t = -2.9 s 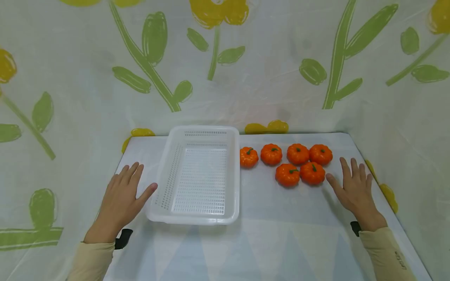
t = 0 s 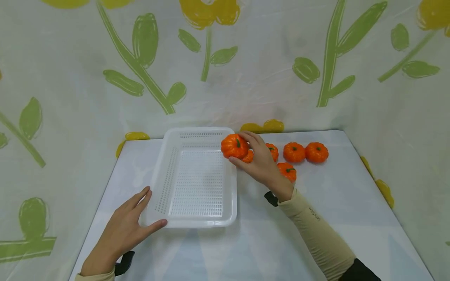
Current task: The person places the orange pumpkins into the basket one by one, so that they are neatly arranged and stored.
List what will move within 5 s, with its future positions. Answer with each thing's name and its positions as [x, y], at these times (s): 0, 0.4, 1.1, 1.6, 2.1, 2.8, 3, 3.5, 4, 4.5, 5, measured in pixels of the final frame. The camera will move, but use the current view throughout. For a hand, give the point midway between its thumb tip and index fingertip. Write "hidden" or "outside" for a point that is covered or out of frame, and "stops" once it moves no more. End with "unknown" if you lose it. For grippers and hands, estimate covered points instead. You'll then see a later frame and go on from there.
small orange pumpkin: [235, 147] [200, 151] [179, 170] [177, 196] [180, 205] stops
right hand: [233, 147] [196, 150] [173, 171] [172, 198] [175, 207] [173, 202] [173, 198] [174, 195] [189, 187] [221, 171] [254, 158]

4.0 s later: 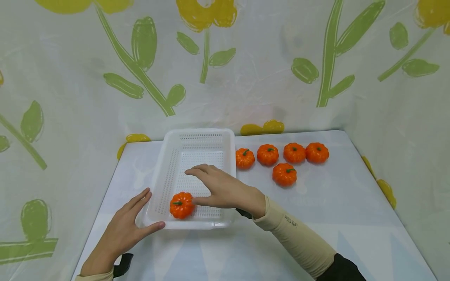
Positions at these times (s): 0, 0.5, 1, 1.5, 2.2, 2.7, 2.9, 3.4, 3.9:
right hand: [187, 188] [219, 172] [252, 158] [271, 160] [285, 169] [284, 172] [284, 172] [283, 172] [281, 169]

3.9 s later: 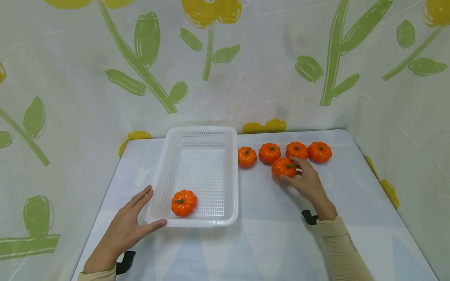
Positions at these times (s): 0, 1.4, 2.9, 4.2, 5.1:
small orange pumpkin: [284, 169] [240, 156] [207, 175] [210, 204] [211, 204]
right hand: [284, 168] [238, 156] [203, 176] [207, 205] [202, 201]

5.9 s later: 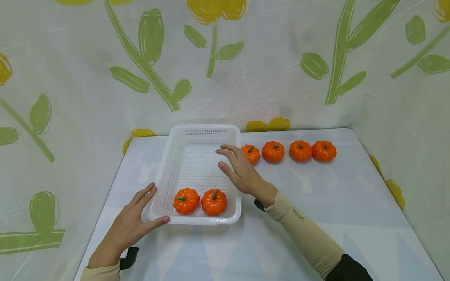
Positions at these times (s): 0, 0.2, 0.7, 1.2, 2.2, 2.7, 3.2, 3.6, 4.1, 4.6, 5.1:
small orange pumpkin: [250, 155] [250, 155] [250, 155] [249, 154] [249, 155] [251, 153] [253, 149] [253, 146] [251, 145] [247, 142] [232, 134]
right hand: [216, 160] [232, 147] [248, 147] [246, 151] [247, 155] [248, 153] [250, 150] [251, 146] [249, 145] [244, 142] [229, 135]

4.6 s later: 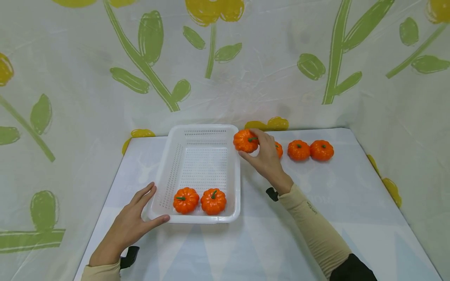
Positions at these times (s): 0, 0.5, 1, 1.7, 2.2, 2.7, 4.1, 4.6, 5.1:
small orange pumpkin: [246, 141] [231, 134] [212, 134] [194, 145] [186, 157] [186, 170] [190, 176] stops
right hand: [243, 142] [228, 135] [209, 135] [190, 146] [182, 157] [182, 171] [186, 177] [186, 175] [184, 168]

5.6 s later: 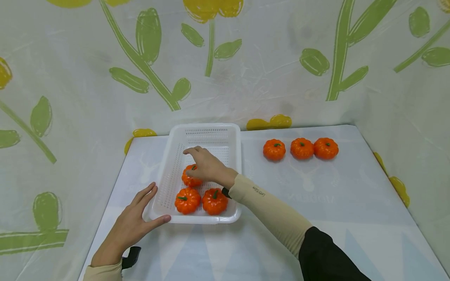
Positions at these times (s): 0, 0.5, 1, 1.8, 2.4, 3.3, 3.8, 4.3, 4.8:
right hand: [183, 164] [187, 160] [196, 154] [230, 145] [253, 143] [272, 144] stops

